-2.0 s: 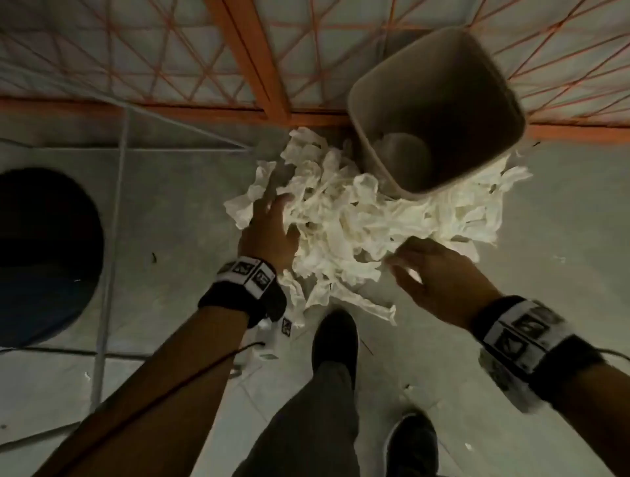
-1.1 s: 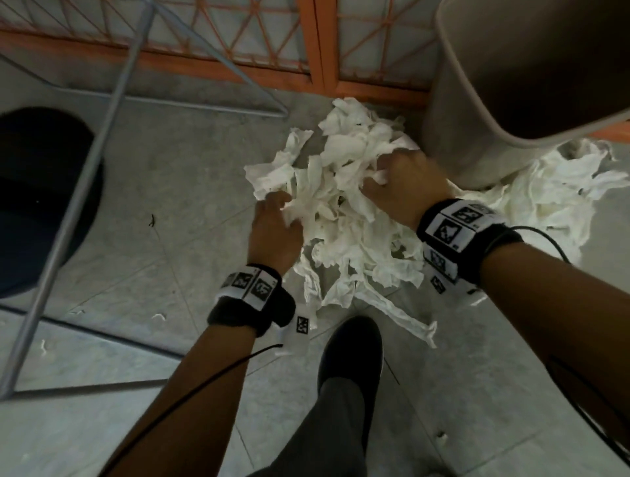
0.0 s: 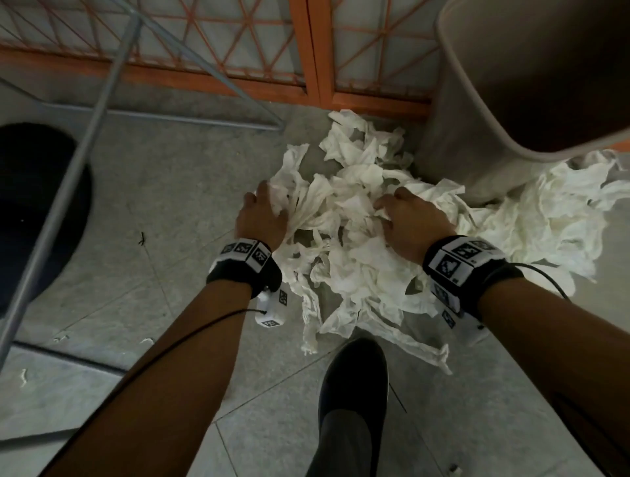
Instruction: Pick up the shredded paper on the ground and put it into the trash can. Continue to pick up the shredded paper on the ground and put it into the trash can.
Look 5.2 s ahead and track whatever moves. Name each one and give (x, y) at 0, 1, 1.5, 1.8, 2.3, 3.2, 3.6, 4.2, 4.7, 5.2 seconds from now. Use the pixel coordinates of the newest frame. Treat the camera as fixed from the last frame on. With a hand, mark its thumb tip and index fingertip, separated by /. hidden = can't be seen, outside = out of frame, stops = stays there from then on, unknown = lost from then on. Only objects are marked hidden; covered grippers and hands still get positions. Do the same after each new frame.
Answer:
bunch of white shredded paper: (335, 211) (339, 207) (339, 214) (343, 229) (366, 191) (622, 5) (518, 112) stops
bunch of white shredded paper: hidden hidden hidden hidden hidden hidden hidden (370, 146) (367, 190) (380, 188)
left hand: (287, 209)/(267, 190) (294, 182)/(285, 178) (288, 175)/(281, 187) (303, 239)/(296, 222) (335, 172)/(334, 169) (616, 72)/outside (616, 4)/outside (367, 175)/(371, 141) (351, 162)/(352, 162) (369, 167)/(379, 151)
right hand: (382, 217)/(379, 202) (369, 222)/(380, 220) (383, 223)/(388, 208) (395, 228)/(386, 217) (422, 153)/(408, 151) outside outside (389, 199)/(370, 181) (402, 217)/(389, 196) (401, 217)/(403, 209)

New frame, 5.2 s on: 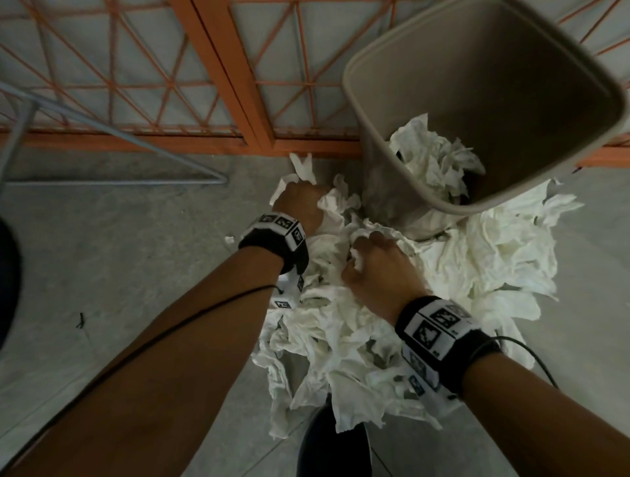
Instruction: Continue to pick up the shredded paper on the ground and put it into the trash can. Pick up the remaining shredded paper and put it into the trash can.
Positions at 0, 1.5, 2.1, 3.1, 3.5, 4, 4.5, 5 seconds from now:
bunch of white shredded paper: (333, 231) (285, 296) (310, 301) outside (471, 107) (460, 124) (449, 140) (449, 140)
bunch of white shredded paper: hidden hidden hidden hidden hidden (362, 324) (362, 324) (318, 314)
left hand: (318, 211)/(327, 193) (236, 283)/(220, 289) (250, 290)/(257, 290) outside (490, 149)/(491, 84) (304, 144)/(305, 155) (292, 249)/(308, 211) (256, 247)/(273, 248)
right hand: (351, 266)/(354, 255) (309, 283)/(319, 281) (351, 278)/(339, 276) outside (524, 89)/(508, 91) (408, 67)/(405, 121) (327, 307)/(323, 233) (349, 273)/(347, 264)

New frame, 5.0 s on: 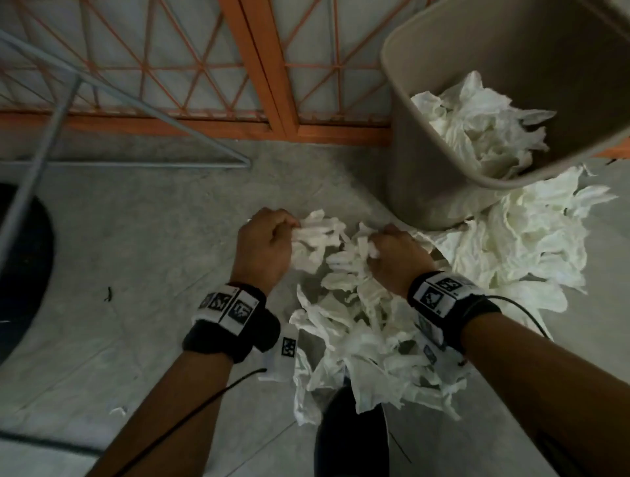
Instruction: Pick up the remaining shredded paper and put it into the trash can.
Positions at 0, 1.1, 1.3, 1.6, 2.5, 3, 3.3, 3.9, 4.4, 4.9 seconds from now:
bunch of white shredded paper: (349, 285) (354, 345) (365, 350) (375, 333) (427, 328) (456, 198) outside (487, 107) stops
bunch of white shredded paper: hidden hidden hidden (534, 321) (534, 321) (534, 321) (534, 321) (534, 321) (534, 321) (486, 309)
left hand: (282, 226)/(298, 229) (318, 340)/(296, 322) (319, 363)/(311, 340) (318, 304)/(327, 268) (386, 337)/(380, 326) (470, 220)/(463, 163) outside (540, 136)/(544, 64) (546, 322)/(559, 289) (443, 324)/(461, 299)
right hand: (371, 257)/(369, 249) (359, 332)/(357, 293) (372, 317)/(367, 292) (401, 287)/(386, 268) (443, 252)/(454, 272) (464, 115)/(494, 200) unknown

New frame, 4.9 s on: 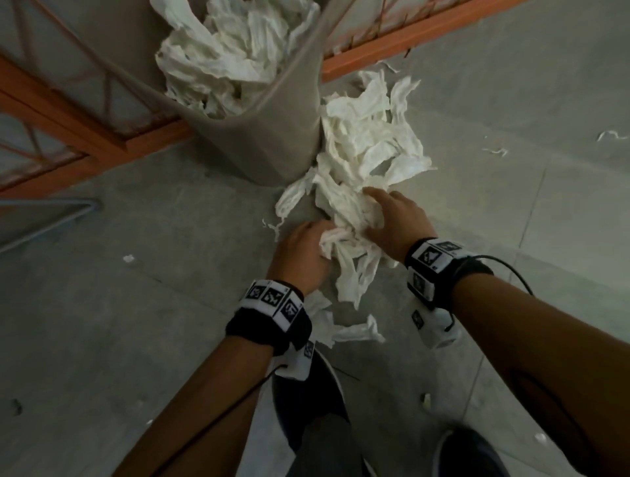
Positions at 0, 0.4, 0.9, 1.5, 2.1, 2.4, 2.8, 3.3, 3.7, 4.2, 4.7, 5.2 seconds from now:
bunch of white shredded paper: (352, 226) (342, 214) (320, 206) outside (235, 57) (218, 44) (225, 54) stops
bunch of white shredded paper: (372, 123) (372, 123) (372, 123) (372, 123) (372, 123) (372, 123) (372, 123) (372, 123) (343, 168) (356, 181) (359, 188) (359, 185)
left hand: (328, 257)/(335, 228) (341, 233)/(337, 205) (334, 215)/(305, 173) outside (252, 104)/(236, 84) outside (335, 293)/(313, 259) (307, 274)/(319, 272) (295, 227)/(305, 207) (367, 207)/(346, 186) (345, 220)/(350, 179) (349, 217)/(349, 177)
right hand: (362, 231)/(364, 190) (348, 216)/(344, 202) (312, 197)/(307, 199) outside (240, 67)/(267, 74) unknown

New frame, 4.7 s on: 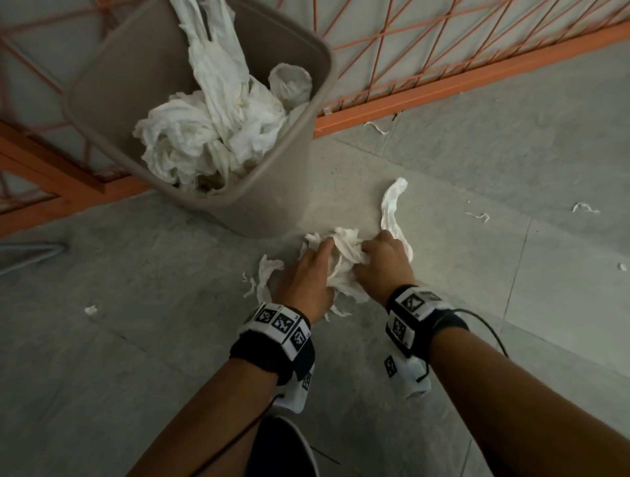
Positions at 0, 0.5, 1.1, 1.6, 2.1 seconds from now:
bunch of white shredded paper: (345, 261) (350, 257) hidden outside outside
left hand: (330, 285)/(337, 243) (334, 282)/(336, 241) (304, 247)/(303, 204) (221, 77)/(170, 0) (176, 128)/(186, 109)
right hand: (359, 263)/(359, 257) (347, 278)/(346, 262) (323, 257)/(313, 218) (187, 43)/outside (216, 170)/(225, 169)

